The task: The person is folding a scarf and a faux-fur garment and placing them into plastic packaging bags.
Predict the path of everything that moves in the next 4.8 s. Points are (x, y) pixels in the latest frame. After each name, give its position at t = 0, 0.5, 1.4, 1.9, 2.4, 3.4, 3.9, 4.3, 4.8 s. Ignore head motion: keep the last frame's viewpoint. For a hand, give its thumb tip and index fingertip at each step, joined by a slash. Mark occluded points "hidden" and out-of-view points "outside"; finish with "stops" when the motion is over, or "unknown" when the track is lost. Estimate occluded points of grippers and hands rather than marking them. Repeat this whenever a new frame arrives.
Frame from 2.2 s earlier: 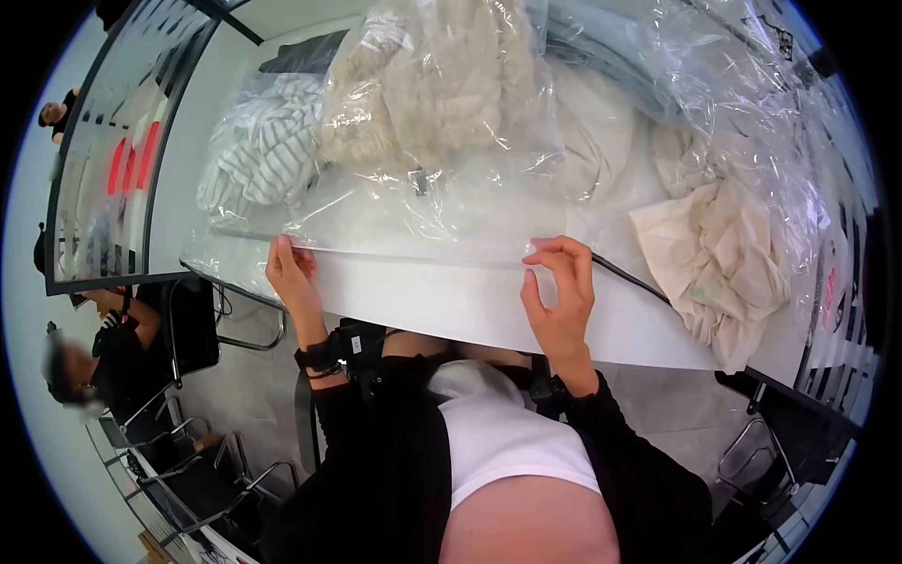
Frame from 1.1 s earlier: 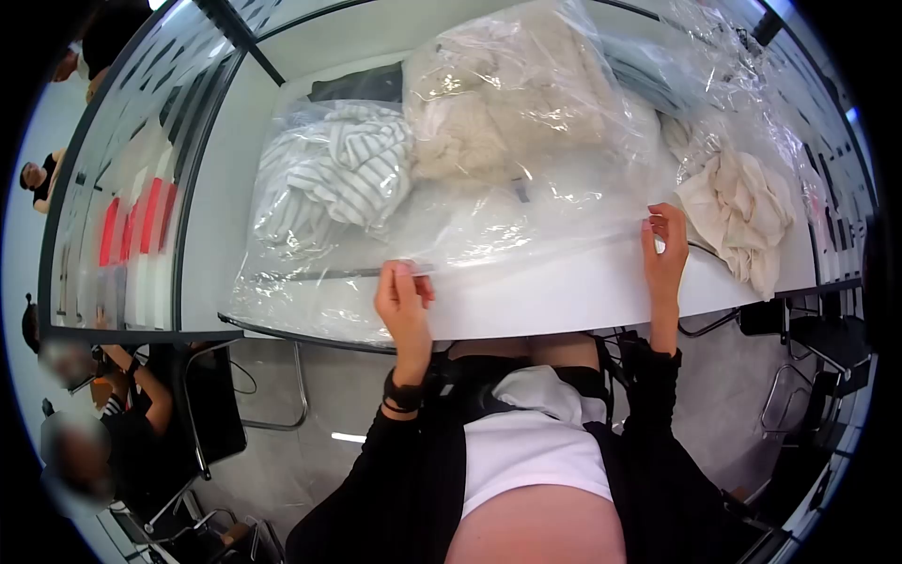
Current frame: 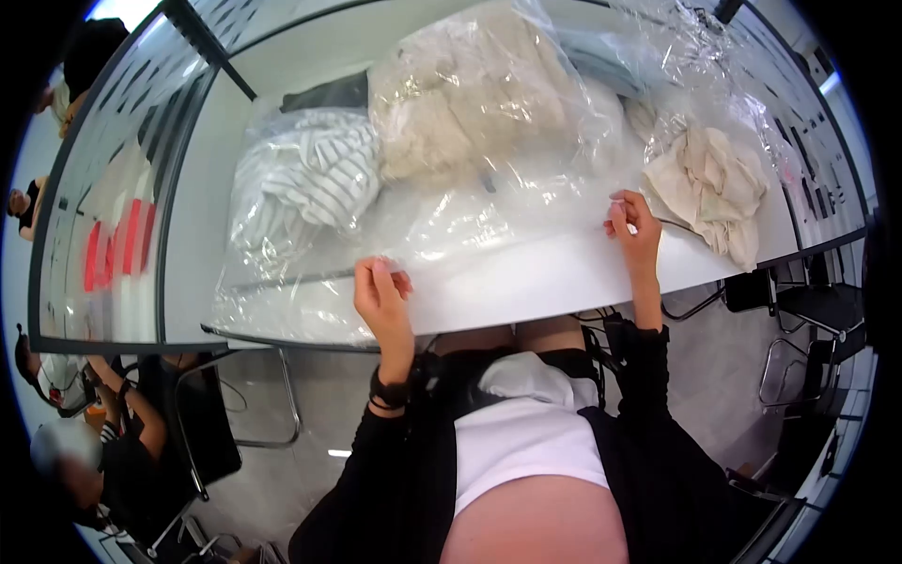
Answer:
clear plastic zip bag: (482, 152) (498, 184) (495, 174) (490, 164) (494, 159) (510, 94) (498, 91) (491, 104) (504, 115)
fluffy cream faux-fur scarf: (479, 102) (479, 102) (479, 102) (479, 102) (479, 102) (479, 102) (479, 102) (488, 84) (526, 118)
left hand: (377, 261)/(394, 268) (375, 260)/(391, 265) (373, 260)/(367, 258) (444, 259)/(461, 235) (439, 249)/(435, 240) (514, 182)/(518, 163) (514, 133)/(522, 92) (486, 144)/(497, 104) (514, 186)/(553, 150)
right hand: (613, 206)/(613, 199) (614, 215)/(616, 204) (605, 219)/(616, 195) (600, 221)/(613, 190) (595, 227)/(614, 208) (627, 93)/(644, 98) (564, 39)/(574, 50) (565, 63)/(544, 32) (553, 63)/(550, 56)

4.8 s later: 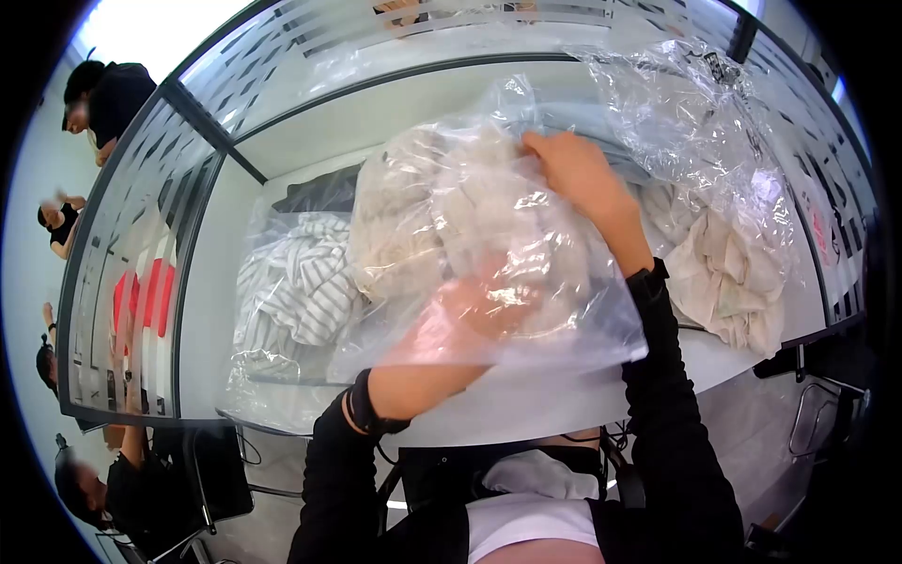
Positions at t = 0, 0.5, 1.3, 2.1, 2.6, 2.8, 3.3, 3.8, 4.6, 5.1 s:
clear plastic zip bag: (486, 233) (463, 240) (454, 217) (420, 265) (276, 190) (262, 196) (279, 193) (252, 197) (284, 223) (309, 244)
fluffy cream faux-fur scarf: (507, 240) (481, 302) (481, 270) (460, 299) (561, 345) (579, 257) (535, 291) (496, 294) (635, 268) (606, 224)
darker beige faux-fur garment: (402, 204) (402, 204) (402, 204) (384, 242) (362, 291) (384, 283) (435, 206) (388, 204) (496, 129) (526, 226)
left hand: (483, 329)/(531, 284) (463, 416)/(487, 354) (372, 195)/(358, 205) (316, 176)/(316, 185) (205, 153)/(199, 157) (188, 170)/(180, 171) (337, 279)/(347, 209) (177, 204)/(183, 182) (220, 276)/(248, 242) (299, 273)/(308, 229)
right hand: (545, 159)/(541, 150) (576, 133)/(564, 112) (485, 304)/(440, 268) (466, 300)/(422, 283) (609, 291)/(589, 281) (644, 205)/(630, 178) (615, 222)/(568, 179) (553, 244)/(500, 190) (675, 104)/(733, 99) (644, 131)/(640, 82)

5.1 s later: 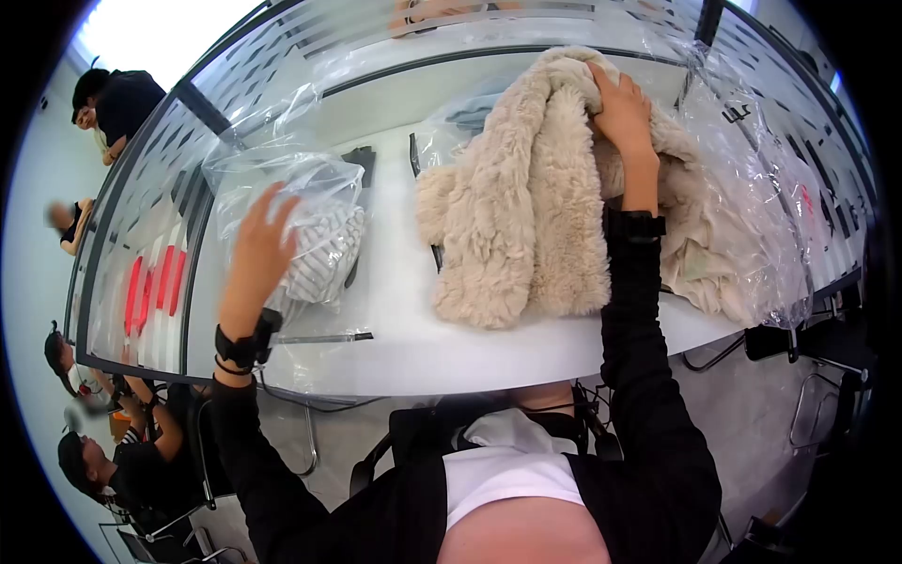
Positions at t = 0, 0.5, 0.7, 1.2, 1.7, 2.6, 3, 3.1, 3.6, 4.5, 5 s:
fluffy cream faux-fur scarf: (561, 190) (577, 196) (591, 189) (566, 192) (557, 193) (535, 148) (514, 166) (512, 168) (506, 178) (504, 207) (510, 211)
darker beige faux-fur garment: (493, 197) (498, 204) (484, 155) (210, 35) (327, 141) (320, 162) stops
left hand: (294, 233)/(302, 197) (526, 158)/(498, 119) (452, 77)/(457, 81) (166, 43)/(178, 30) (323, 164)/(327, 138) (446, 197)/(446, 168) (460, 172)/(428, 147) (455, 163)/(418, 143) (442, 163)/(442, 153) (442, 164)/(442, 162) (442, 165)/(441, 170)
right hand: (599, 107)/(591, 64) (559, 162)/(560, 112) (563, 167)/(543, 116) (561, 157)/(556, 133) (591, 128)/(566, 113) (609, 94)/(611, 85) (592, 146)/(583, 117) (583, 154)/(577, 123) (510, 132)/(522, 126) (495, 305)/(514, 313) (491, 316)/(508, 318)

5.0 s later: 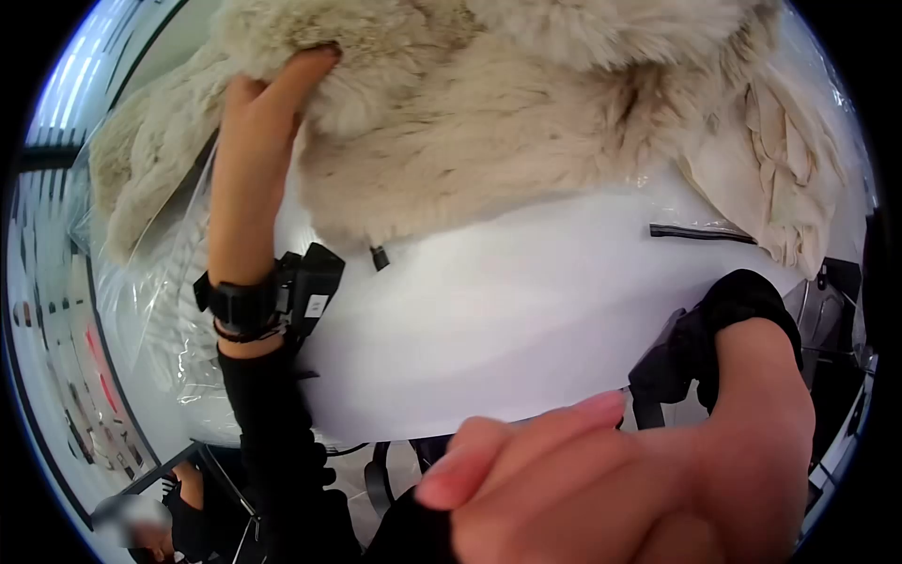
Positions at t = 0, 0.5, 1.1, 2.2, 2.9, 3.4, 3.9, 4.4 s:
fluffy cream faux-fur scarf: (493, 113) (441, 44) (497, 54) (543, 91) (607, 133) (697, 208) (459, 461) (452, 344)
left hand: (324, 57)/(329, 66) (247, 59)/(257, 29) (149, 98)/(183, 52) (84, 167)/(128, 77) (293, 131)/(305, 141) (338, 180)/(346, 136) (101, 362)/(112, 293) (256, 374)/(258, 342)
right hand: (501, 411)/(543, 434) outside unknown

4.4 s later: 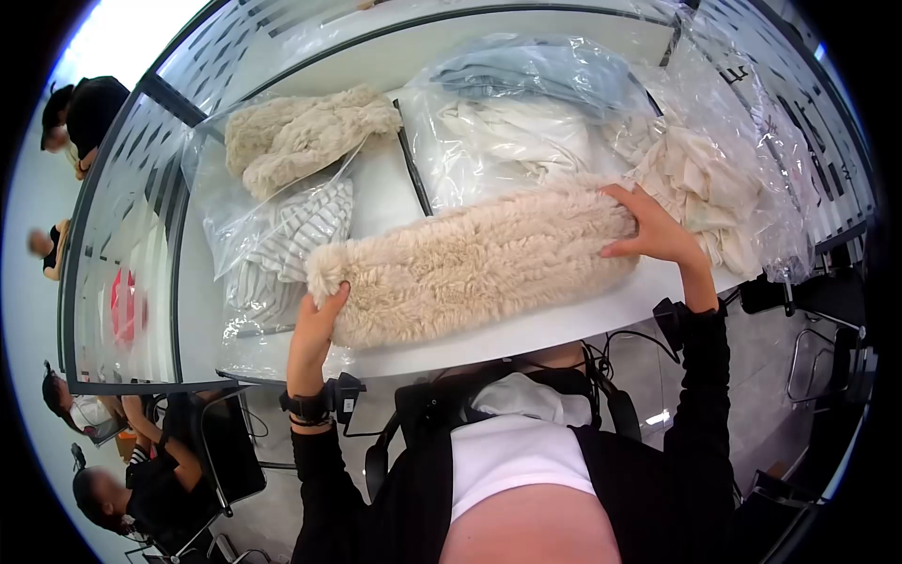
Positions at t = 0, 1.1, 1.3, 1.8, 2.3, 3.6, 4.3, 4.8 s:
fluffy cream faux-fur scarf: (479, 265) (527, 265) (537, 255) (470, 256) (480, 259) (542, 246) (520, 240) (510, 237)
left hand: (345, 286)/(346, 275) (405, 301)/(373, 249) (428, 295)/(396, 241) (388, 289)/(375, 257) (445, 281)/(422, 268) (433, 290)/(436, 287) (390, 289)/(376, 247) (406, 286)/(408, 269)
right hand: (608, 241)/(604, 196) (661, 224)/(663, 202) (646, 202)/(647, 160) (480, 327)/(442, 272) (512, 335)/(471, 294) (656, 184)/(633, 177) (669, 183)/(649, 174) (635, 152)/(633, 139)

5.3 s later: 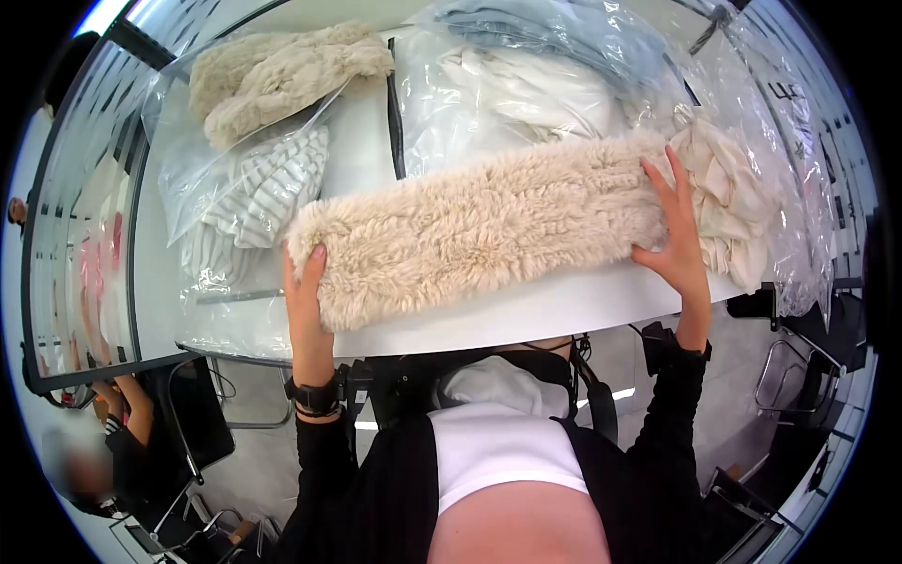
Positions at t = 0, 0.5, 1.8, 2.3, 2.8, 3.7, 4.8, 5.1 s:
fluffy cream faux-fur scarf: (486, 228) (512, 225) (418, 238) (421, 265) (444, 237) (443, 259) stops
left hand: (321, 247)/(316, 223) (377, 267)/(358, 233) (354, 258)/(360, 236) (367, 254)/(345, 218) (437, 252)/(417, 189) (283, 185)/(260, 137) (216, 64)/(198, 65) (217, 68)/(217, 70)
right hand: (638, 242)/(645, 162) (664, 208)/(666, 166) (431, 299)/(383, 259) (482, 257)/(461, 216) (445, 269)/(440, 190) (506, 266)/(494, 167) (579, 158)/(567, 120) (600, 175)/(589, 147)

